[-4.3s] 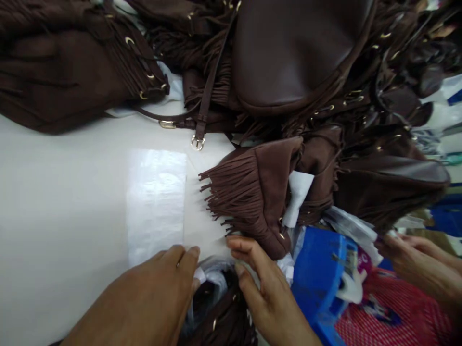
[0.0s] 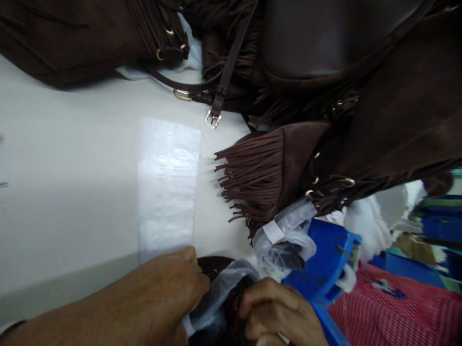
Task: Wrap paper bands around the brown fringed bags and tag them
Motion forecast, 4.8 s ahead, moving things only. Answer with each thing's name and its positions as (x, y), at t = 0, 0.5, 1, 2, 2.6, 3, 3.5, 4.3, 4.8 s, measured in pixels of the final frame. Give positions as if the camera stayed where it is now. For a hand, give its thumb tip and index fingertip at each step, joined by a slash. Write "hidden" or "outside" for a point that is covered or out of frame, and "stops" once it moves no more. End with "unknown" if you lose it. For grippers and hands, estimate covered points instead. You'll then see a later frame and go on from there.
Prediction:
brown fringed suede bag: (224, 322) (221, 328) (181, 335) outside outside outside outside outside outside
right hand: outside/(248, 343) (251, 339)/(241, 326) (231, 286)/(220, 276) (219, 294)/(215, 276) (222, 309)/(212, 285) outside outside outside outside

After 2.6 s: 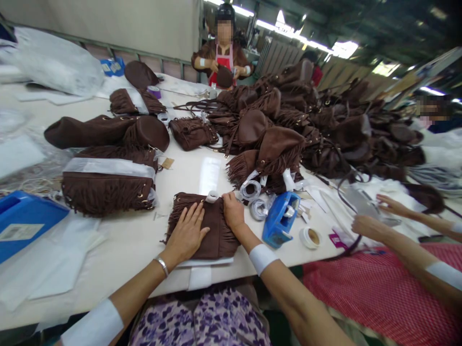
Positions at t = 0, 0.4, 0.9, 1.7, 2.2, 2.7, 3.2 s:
left hand: (208, 228)/(206, 210) (207, 229)/(206, 212) (198, 265)/(194, 235) (194, 263)/(193, 248) (202, 264)/(201, 243) (211, 257)/(219, 240) (211, 256)/(221, 240)
right hand: (227, 201)/(224, 199) (212, 266)/(213, 233) (215, 268)/(215, 238) (212, 269)/(206, 243) (207, 268)/(200, 242) (240, 273)/(243, 250) (244, 252)/(248, 247)

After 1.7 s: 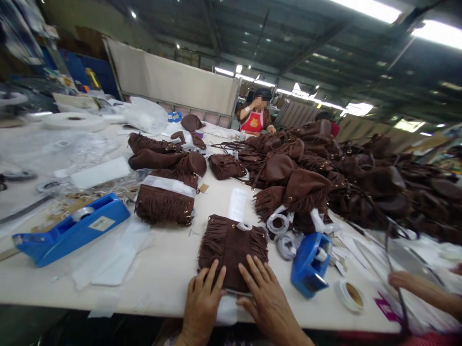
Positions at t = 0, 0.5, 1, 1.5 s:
left hand: (224, 287)/(225, 269) (233, 289)/(235, 265) (238, 287)/(249, 268) (239, 285)/(250, 269)
right hand: (241, 298)/(239, 266) (235, 297)/(232, 265) (271, 310)/(274, 282) (272, 289)/(276, 285)

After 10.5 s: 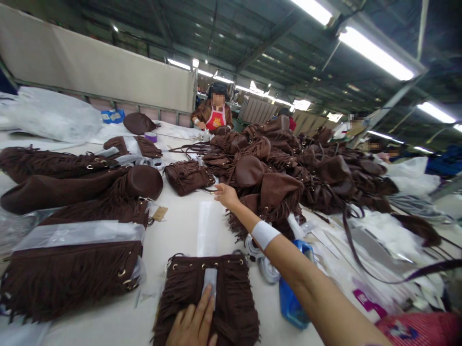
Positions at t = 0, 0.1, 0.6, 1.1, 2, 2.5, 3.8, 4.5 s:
brown fringed suede bag: hidden (206, 305) (207, 320) (205, 311) (208, 324) (210, 318) (209, 322) (205, 317)
translucent white paper band: (210, 228) (210, 228) (212, 237) (208, 289) (210, 289) (208, 289) (208, 297) (209, 300)
right hand: (211, 191)/(213, 188) (211, 192)/(212, 188) (222, 223)/(209, 210) outside/(205, 343) outside outside outside/(230, 324) (207, 296)/(204, 272)

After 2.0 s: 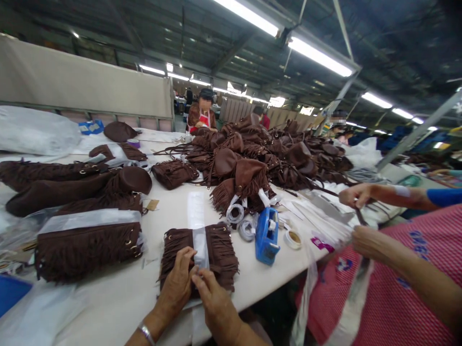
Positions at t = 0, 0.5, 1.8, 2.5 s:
translucent white paper band: (201, 248) (199, 249) (200, 255) (201, 257)
right hand: (204, 292)/(193, 275) (198, 294)/(189, 280) (222, 275)/(214, 258) (196, 245)/(192, 231)

